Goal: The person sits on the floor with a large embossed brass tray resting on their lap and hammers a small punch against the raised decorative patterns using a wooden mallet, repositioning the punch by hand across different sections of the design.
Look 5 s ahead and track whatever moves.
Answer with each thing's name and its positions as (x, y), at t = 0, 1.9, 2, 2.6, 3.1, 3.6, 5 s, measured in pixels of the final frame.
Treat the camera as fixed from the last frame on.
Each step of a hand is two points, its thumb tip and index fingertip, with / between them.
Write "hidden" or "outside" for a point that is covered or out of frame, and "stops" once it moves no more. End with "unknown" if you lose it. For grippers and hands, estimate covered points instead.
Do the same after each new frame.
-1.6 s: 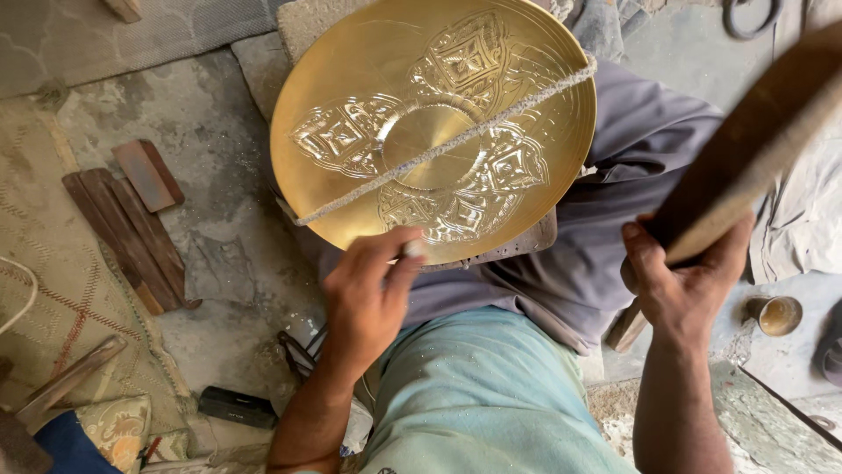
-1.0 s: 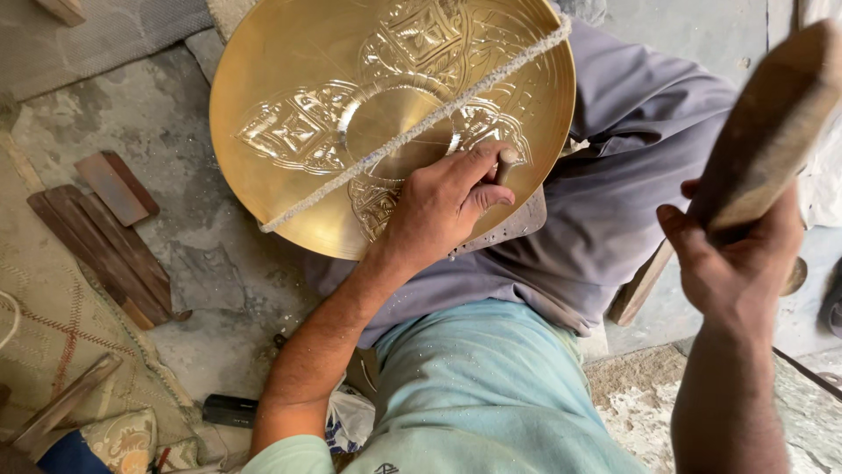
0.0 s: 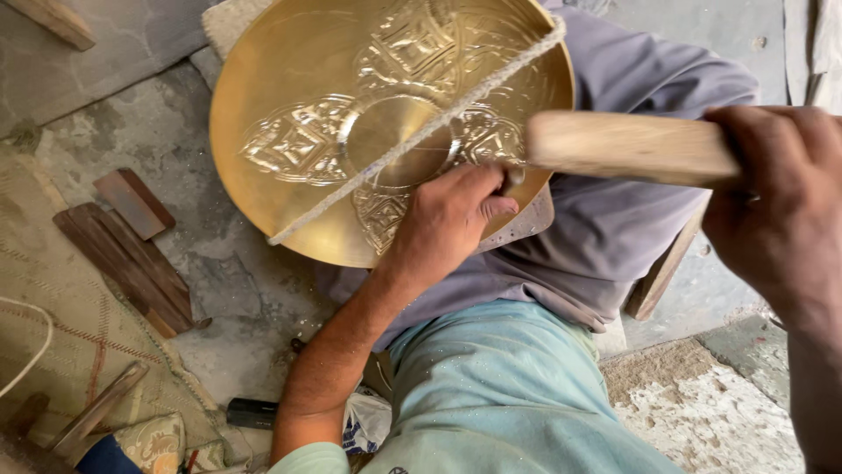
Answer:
wooden mallet stick: (671, 147) (704, 113) (703, 113) (699, 106) (705, 112) (700, 124) (757, 145)
small punch: (512, 176) hidden hidden (118, 36) outside hidden (517, 176)
dark metal tongs: hidden (130, 74) (118, 69) (138, 10) outside hidden hidden
right hand: (725, 165)/(728, 126) (637, 144)/(673, 138) (636, 143)/(672, 137) (635, 130)/(669, 119) (642, 129)/(684, 109) (645, 162)/(681, 142) (665, 202)/(704, 160)

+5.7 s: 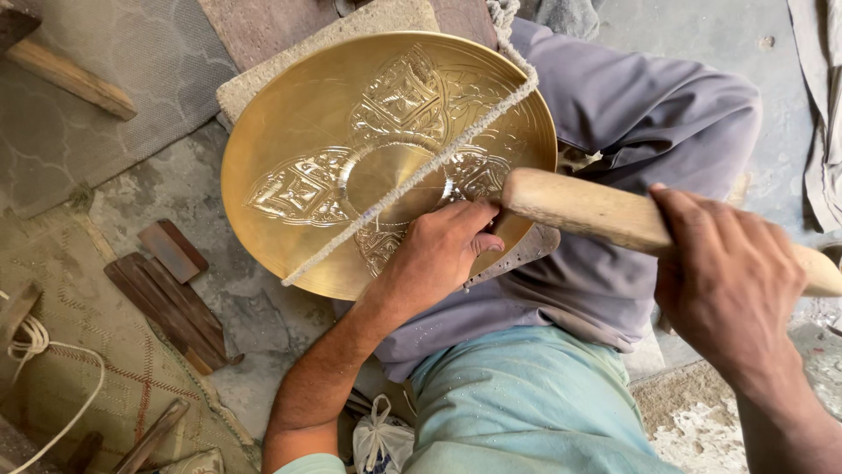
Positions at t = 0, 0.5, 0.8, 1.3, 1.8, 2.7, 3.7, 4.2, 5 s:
wooden mallet stick: (651, 226) (632, 197) (682, 190) (728, 193) (644, 224) (651, 210) (614, 255) (706, 206) (691, 194)
small punch: (496, 205) (507, 208) (502, 215) (504, 217) (505, 214) (503, 218) (406, 241) (353, 254) (345, 300)
left hand: (502, 244)/(499, 209) (499, 246)/(500, 207) (500, 249)/(498, 211) (499, 249)/(500, 213) (496, 247)/(498, 213) (485, 247)/(500, 216) (478, 252)/(500, 228) (390, 258)/(372, 246) (373, 298)/(351, 287)
right hand: (661, 233)/(688, 190) (663, 239)/(686, 195) (670, 239)/(719, 194) (655, 231)/(698, 198) (653, 238)/(673, 196) (646, 242)/(675, 206) (617, 268)/(647, 238) (642, 236)/(672, 218) (638, 208)/(657, 193)

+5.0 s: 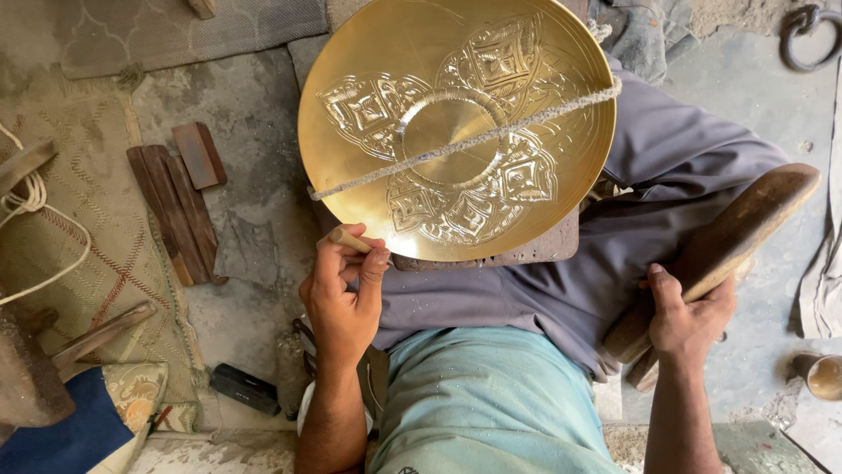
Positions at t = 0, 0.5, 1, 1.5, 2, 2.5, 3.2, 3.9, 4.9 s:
wooden mallet stick: (717, 257) (715, 256) (714, 257) (714, 255) (678, 202) (619, 194) (642, 200) (630, 189) (597, 177)
small punch: (353, 241) (318, 232) (300, 225) (346, 230) (457, 199) hidden hidden hidden (467, 203)
left hand: (381, 248)/(362, 231) (345, 232)/(323, 217) (328, 222)/(305, 211) (375, 233)/(352, 220) (486, 208)/(474, 194) (478, 216)/(471, 201) (478, 215)/(467, 198) stops
right hand: (660, 255)/(682, 247) (662, 252)/(684, 242) (661, 252)/(682, 242) (663, 256)/(692, 245) (705, 197)/(714, 156) (628, 176)/(621, 136) (638, 191)/(637, 160) (658, 187)/(632, 143) (636, 188)/(625, 146)

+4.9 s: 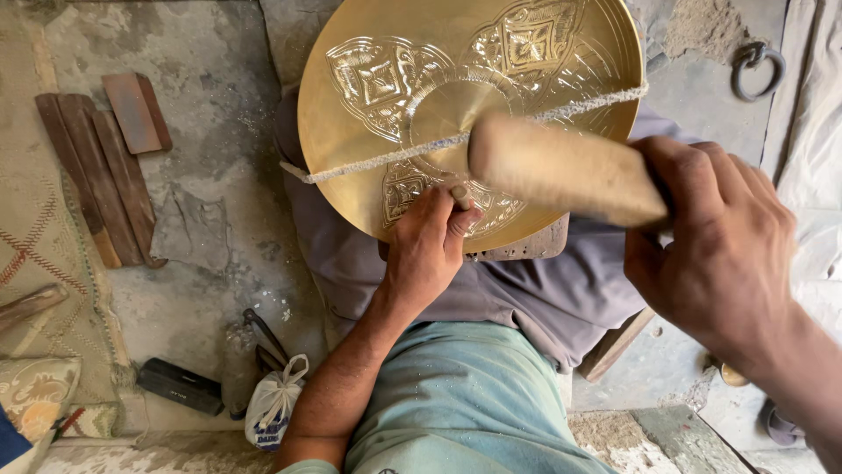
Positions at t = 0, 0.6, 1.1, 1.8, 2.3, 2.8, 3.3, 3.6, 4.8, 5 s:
wooden mallet stick: (612, 182) (614, 189) (627, 197) (615, 196) (637, 207) (617, 192) (630, 174) (615, 200) (678, 209) (544, 285)
small punch: (462, 198) (467, 199) (466, 204) (465, 204) (443, 191) (471, 197) (477, 196) (472, 197) (245, 228) (313, 214)
left hand: (476, 208)/(464, 186) (477, 210)/(466, 198) (478, 213)/(464, 201) (476, 215)/(467, 191) (465, 205)/(452, 188) (477, 215)/(468, 191) (476, 214)/(469, 190) (476, 212)/(469, 189) (290, 217)/(259, 215) (337, 227)/(323, 213)
right hand: (648, 196)/(648, 152) (648, 193)/(650, 162) (644, 204)/(656, 167) (642, 206)/(651, 160) (662, 231)/(667, 173) (659, 211)/(655, 161) (655, 205)/(660, 155) (643, 203)/(658, 167) (628, 230)/(665, 223) (609, 247)/(632, 221)

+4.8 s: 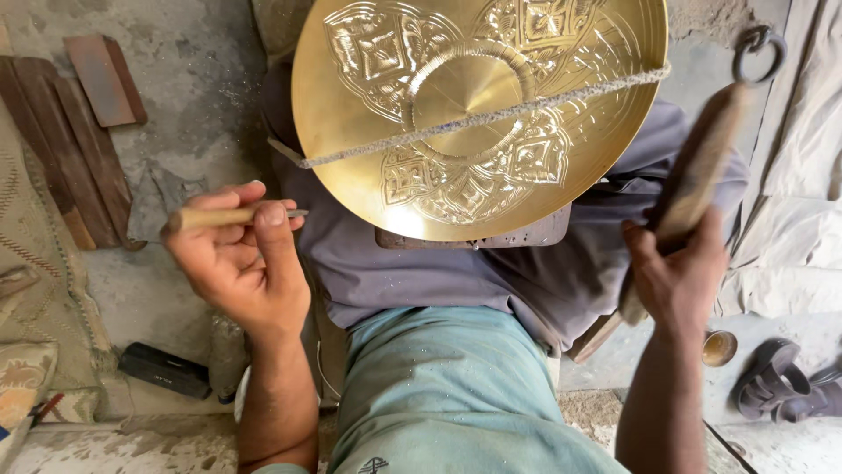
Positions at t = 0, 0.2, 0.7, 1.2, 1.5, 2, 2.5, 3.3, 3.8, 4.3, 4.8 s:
embossed brass tray: (479, 92) (479, 92) (467, 77) (505, 91) (482, 90) (466, 92) (469, 85) stops
wooden mallet stick: (684, 198) (542, 272) (542, 272) (542, 272) (542, 272) (542, 272) (542, 272) (699, 215) (712, 126) (674, 125) (652, 144)
small punch: (230, 217) (304, 200) (252, 106) (287, 140) (260, 120) (188, 90) (324, 179) (398, 189) (457, 182) (463, 179) (458, 197)
white rope: (485, 117) (485, 117) (494, 11) outside stops
left hand: (280, 206)/(245, 203) (331, 214)/(316, 198) (290, 105)/(269, 65) (333, 139)/(316, 108) (303, 121)/(286, 98) (239, 72)/(199, 39) (361, 186)/(332, 160) (426, 204)/(407, 178) (484, 195)/(466, 174) (490, 188)/(472, 179) (488, 190)/(471, 184)
right hand: (633, 219)/(671, 212) (613, 236)/(636, 209) outside outside/(675, 12) (672, 59)/(632, 87) (638, 113)/(643, 96) (595, 165)/(599, 141) (647, 253)/(692, 206) (684, 228)/(770, 159) (706, 108)/(675, 25) (666, 121)/(620, 69)

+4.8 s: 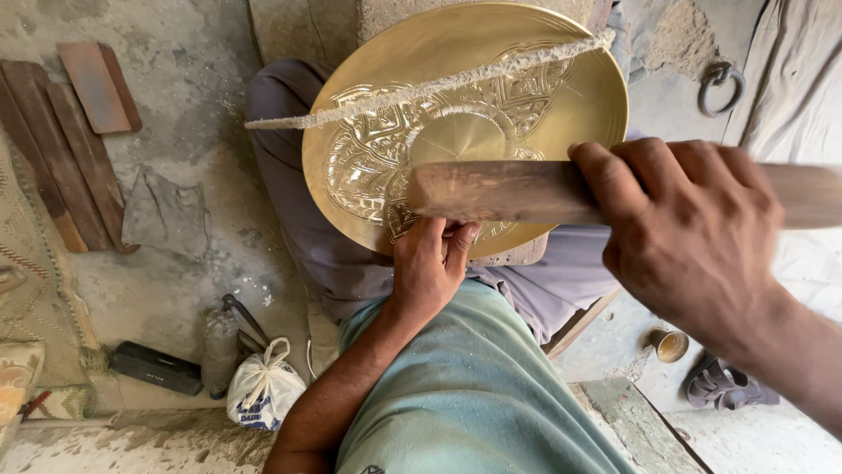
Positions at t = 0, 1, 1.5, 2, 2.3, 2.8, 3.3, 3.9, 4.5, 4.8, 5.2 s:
wooden mallet stick: (618, 192) (572, 185) (627, 207) (625, 215) (612, 215) (623, 207) (624, 194) (602, 178) (626, 190) (602, 169) (628, 189)
small punch: (449, 229) (451, 215) (447, 230) (453, 222) (446, 236) (436, 215) (460, 216) (458, 213) (460, 221) (459, 213) (460, 221)
left hand: (476, 225)/(461, 218) (473, 223)/(459, 212) (472, 223)/(457, 215) (470, 224)/(455, 221) (472, 225)/(457, 221) (462, 225)/(451, 204) (476, 228)/(465, 216) (475, 225)/(462, 215) (475, 224)/(465, 208) stops
right hand: (627, 191)/(592, 147) (600, 186)/(582, 140) (608, 201)/(598, 160) (616, 208)/(589, 163) (620, 207)/(594, 166) (653, 220)/(632, 167) (645, 192)/(627, 140) (626, 196)/(606, 157) (624, 193)/(608, 147) (621, 194)/(603, 156) (625, 189)/(608, 150)

